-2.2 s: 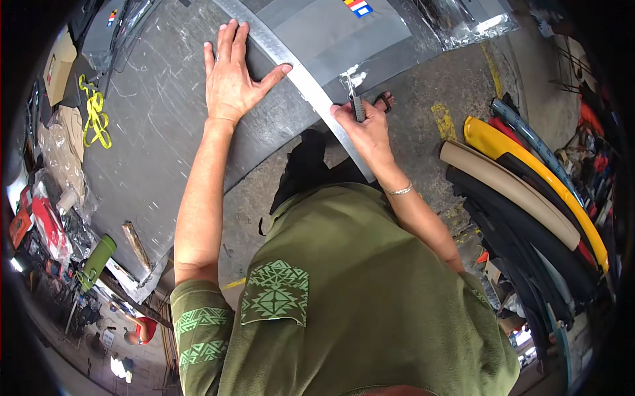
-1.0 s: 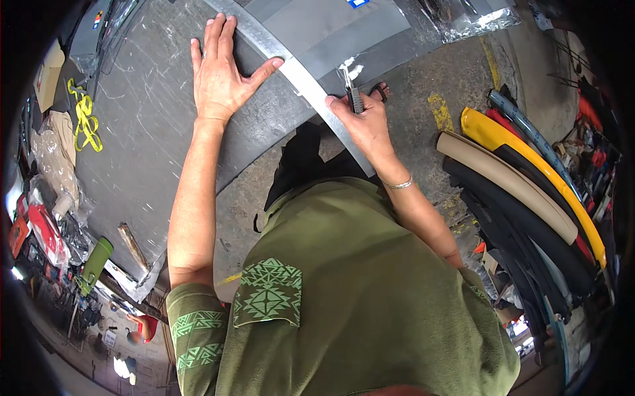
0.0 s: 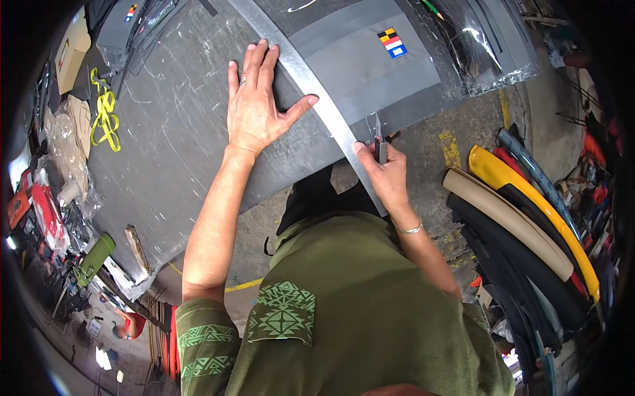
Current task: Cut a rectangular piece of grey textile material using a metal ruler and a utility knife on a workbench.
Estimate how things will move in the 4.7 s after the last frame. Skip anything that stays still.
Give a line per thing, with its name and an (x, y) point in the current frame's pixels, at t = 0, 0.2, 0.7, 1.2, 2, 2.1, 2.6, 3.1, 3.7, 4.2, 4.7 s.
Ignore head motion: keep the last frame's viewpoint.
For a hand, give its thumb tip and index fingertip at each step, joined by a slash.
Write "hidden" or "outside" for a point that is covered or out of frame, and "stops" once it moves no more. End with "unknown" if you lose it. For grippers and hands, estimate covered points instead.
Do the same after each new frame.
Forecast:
utility knife: (381, 147) (381, 148) (381, 149) (381, 149) (383, 147) (381, 145) (380, 140) (379, 139) (379, 140) (404, 150) (318, 67)
left hand: (320, 102)/(278, 48) (321, 102)/(279, 48) (320, 102)/(280, 48) (320, 102)/(281, 48) (323, 100)/(282, 47) (322, 99)/(281, 46) (311, 88)/(282, 42) (321, 102)/(279, 43) (324, 106)/(282, 45) (327, 99)/(301, 60) (330, 104)/(305, 62)
right hand: (359, 146)/(366, 155) (360, 148)/(366, 155) (360, 149)/(364, 153) (360, 149)/(366, 155) (362, 145)/(370, 158) (361, 144)/(369, 154) (360, 142)/(365, 144) (359, 141)/(363, 144) (360, 143)/(365, 145) (395, 157)/(404, 138) (341, 90)/(327, 52)

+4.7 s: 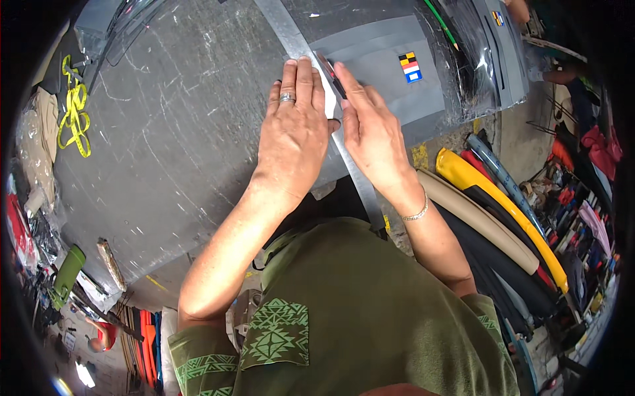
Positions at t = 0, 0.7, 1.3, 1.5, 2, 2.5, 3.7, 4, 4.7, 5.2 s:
utility knife: (332, 79) (331, 78) (329, 78) (328, 78) (327, 74) (330, 77) (322, 31) (309, 41) (314, 43) (313, 45)
right hand: (352, 107)/(345, 65) (355, 110)/(341, 67) (354, 110)/(339, 67) (351, 110)/(340, 66) (353, 104)/(337, 63) (357, 106)/(339, 67) outside outside outside outside

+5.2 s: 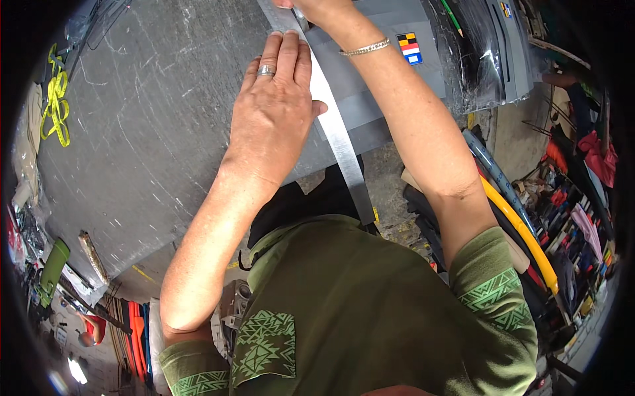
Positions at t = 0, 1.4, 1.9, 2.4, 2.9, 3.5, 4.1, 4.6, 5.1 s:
long metal ruler: hidden (324, 86) (316, 72) outside outside outside stops
utility knife: (300, 17) (302, 12) (370, 159) (458, 110) (410, 18) (415, 15) stops
grey textile panel with flag logo: (357, 81) (357, 81) (357, 81) (357, 81) (206, 119) (148, 192) (191, 136) (199, 122) (206, 117)
right hand: outside outside (353, 181)/(378, 163) (440, 113)/(462, 111) (400, 29)/(426, 6) (191, 106)/(192, 78) (444, 24)/(437, 26) (318, 49)/(311, 51) unknown

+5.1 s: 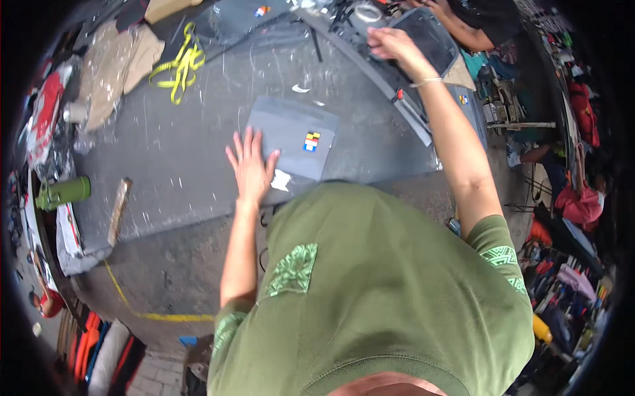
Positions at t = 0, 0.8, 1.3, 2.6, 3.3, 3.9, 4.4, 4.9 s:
long metal ruler: (369, 71) (369, 71) (369, 71) (397, 98) (392, 92) (370, 146) (374, 154) (366, 155)
utility knife: (411, 107) (394, 135) (415, 136) (426, 137) (434, 150) (392, 228) (403, 204) (391, 192)
grey textile panel with flag logo: (290, 142) (277, 142) (277, 142) (279, 141) (303, 142) (332, 144) (340, 149) (348, 153)
left hand: (279, 152)/(264, 131) (239, 145)/(216, 132) (240, 144)/(215, 130) (306, 146)/(318, 136) (304, 150)/(284, 123) (339, 141)/(326, 111) (341, 138)/(330, 107) (351, 133)/(345, 102)
right hand: (372, 30)/(374, 36) (398, 131)/(406, 130) (413, 147)/(420, 128) (409, 142)/(416, 129) (417, 146)/(423, 146) (381, 217)/(386, 229) (382, 202)/(386, 200) (367, 189)/(368, 191)

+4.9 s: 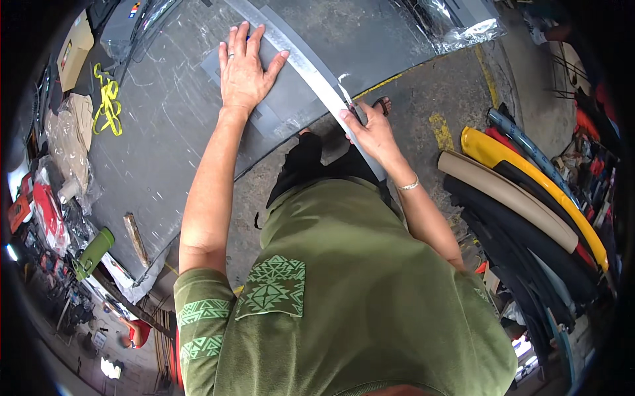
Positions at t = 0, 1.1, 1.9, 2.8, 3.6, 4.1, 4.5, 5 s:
left hand: (292, 55)/(265, 26) (298, 65)/(265, 29) (302, 69)/(264, 27) unknown

